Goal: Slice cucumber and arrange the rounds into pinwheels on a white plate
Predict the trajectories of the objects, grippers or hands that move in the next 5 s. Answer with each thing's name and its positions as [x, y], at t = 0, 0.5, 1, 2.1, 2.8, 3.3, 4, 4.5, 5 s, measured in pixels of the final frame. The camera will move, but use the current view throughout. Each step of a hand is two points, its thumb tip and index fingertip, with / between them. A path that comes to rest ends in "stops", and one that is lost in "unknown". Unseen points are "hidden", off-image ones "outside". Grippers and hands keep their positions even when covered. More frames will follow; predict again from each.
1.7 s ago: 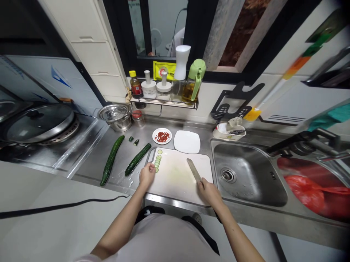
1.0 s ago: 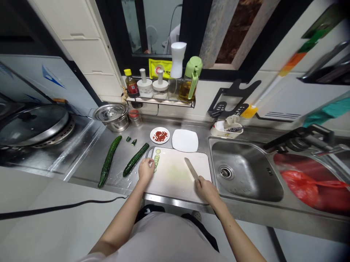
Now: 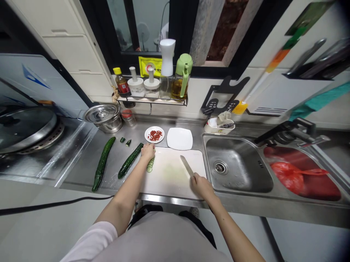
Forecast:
black-handled kitchen knife: [191, 172] [191, 173] [191, 173] [179, 176] [178, 175] [177, 175] [179, 178] [181, 182] [181, 183]
left hand: [154, 150]/[154, 149] [154, 151]/[154, 149] [165, 161]/[166, 158] stops
right hand: [194, 177]/[193, 178] [193, 177]/[194, 178] [193, 177]/[193, 178] [185, 181]/[184, 182] [184, 181]/[182, 180] [183, 179]/[181, 179] [185, 182]/[183, 181] [187, 185]/[184, 184] [186, 186]/[186, 187]

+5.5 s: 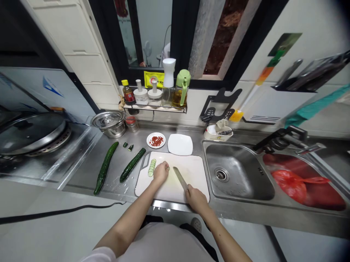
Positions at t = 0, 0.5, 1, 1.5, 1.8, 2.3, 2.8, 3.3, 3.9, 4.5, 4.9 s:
black-handled kitchen knife: [184, 186] [185, 184] [200, 181] [202, 177] stops
white square plate: [180, 145] [180, 145] [180, 145] [180, 145] [180, 145] [182, 145] [182, 144] [178, 166] [175, 173] stops
cucumber slice: [167, 168] [148, 177] [149, 176] hidden hidden hidden hidden [149, 176] stops
left hand: [167, 169]/[168, 168] [147, 176]/[147, 175] [148, 175]/[148, 174] [152, 170]/[152, 169] [164, 160]/[163, 157] [169, 150]/[169, 148] [169, 151]/[170, 148] [164, 173]/[163, 170] [161, 181]/[160, 177] [160, 181]/[160, 176] [157, 180]/[156, 177]
right hand: [187, 190]/[187, 191] [189, 187]/[189, 185] [201, 179]/[203, 176] [203, 178]/[206, 176] [204, 176]/[207, 175] [195, 150]/[196, 149] [195, 152]/[194, 151] [192, 175]/[193, 173] [191, 182]/[190, 180] [190, 181]/[189, 178] [190, 180]/[191, 176]

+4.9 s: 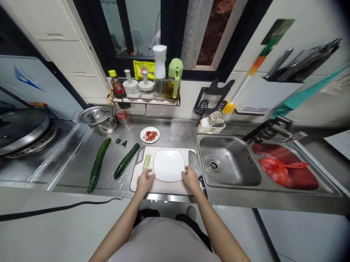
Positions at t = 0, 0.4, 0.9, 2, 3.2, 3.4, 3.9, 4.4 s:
cucumber slice: [144, 171] [144, 171] [144, 171] [164, 164] [165, 165] [166, 165] [167, 161] [167, 155]
left hand: [153, 174]/[151, 171] [143, 173]/[141, 171] [145, 171]/[143, 171] [164, 161]/[163, 166] [167, 164]/[164, 163] [167, 164]/[164, 163] [169, 161]/[166, 161] [166, 157]/[166, 156]
right hand: [184, 172]/[185, 168] [188, 169]/[188, 167] [186, 171]/[185, 170] [168, 165]/[163, 164] [168, 165]/[167, 167] [168, 165]/[168, 167] [168, 161]/[169, 163] [170, 156]/[169, 158]

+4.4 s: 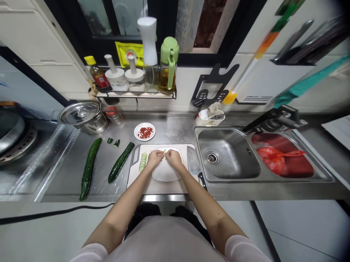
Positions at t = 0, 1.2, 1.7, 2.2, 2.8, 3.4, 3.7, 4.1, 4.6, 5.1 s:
cucumber slice: [141, 169] [141, 169] [141, 169] [141, 169] [141, 169] [141, 169] [141, 169] [141, 169] [141, 168] [156, 165]
left hand: [164, 155]/[163, 154] [164, 151]/[164, 149] [164, 151]/[166, 147] [164, 151]/[166, 147] [164, 151]/[166, 148] [152, 152]/[152, 147] [136, 169]/[135, 167] [141, 171]/[137, 170] [143, 169]/[141, 169] [156, 167]/[152, 164]
right hand: [167, 153]/[166, 155] [168, 152]/[168, 152] [168, 152]/[168, 152] [168, 152]/[169, 152] [168, 151]/[170, 152] [177, 153]/[177, 156] [191, 164]/[191, 167] [188, 168]/[189, 170] [182, 170]/[182, 172] [160, 164]/[159, 165]

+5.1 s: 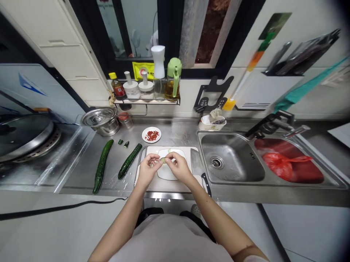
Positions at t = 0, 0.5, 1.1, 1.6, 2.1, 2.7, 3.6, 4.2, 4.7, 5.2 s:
cucumber slice: [163, 159] [167, 158] [167, 157] [167, 158] [167, 162] [170, 157] [171, 155] stops
left hand: [163, 160]/[159, 159] [167, 158]/[166, 162] [168, 157]/[165, 155] [167, 157]/[163, 152] [168, 161]/[165, 159] [169, 158]/[167, 157] [167, 154]/[168, 153] [167, 154]/[168, 153] stops
right hand: [166, 158]/[165, 160] [171, 161]/[168, 161] [169, 158]/[170, 161] [168, 157]/[168, 160] [168, 162]/[169, 163] [171, 156]/[173, 159] [173, 151]/[172, 152] [172, 152]/[172, 152] [175, 151]/[176, 151] [175, 151]/[177, 152]

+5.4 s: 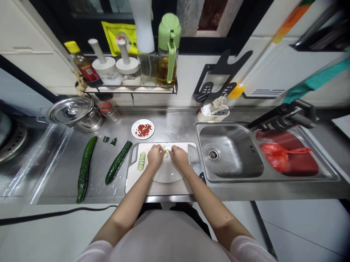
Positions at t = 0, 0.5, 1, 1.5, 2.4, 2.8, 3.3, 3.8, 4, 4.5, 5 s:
cucumber slice: [141, 167] [141, 167] [141, 167] [141, 167] [145, 164] [156, 161] [161, 160] [161, 157] [161, 158] [164, 159] [173, 165]
left hand: [164, 150]/[162, 151] [163, 150]/[162, 151] [146, 157]/[146, 157] [137, 170]/[135, 167] [145, 164]/[143, 162] [158, 163]/[154, 159] [161, 159]/[161, 163] [162, 161]/[159, 158] [163, 161]/[160, 158] [166, 162]/[163, 158] [176, 168]/[171, 166]
right hand: [170, 151]/[172, 150] [170, 152]/[172, 153] [181, 157]/[182, 160] [184, 163]/[183, 166] [173, 164]/[173, 166] [160, 161]/[159, 162] [164, 162]/[161, 161] [164, 162]/[164, 165] [164, 162]/[164, 164] [168, 162]/[166, 165] [177, 167]/[178, 170]

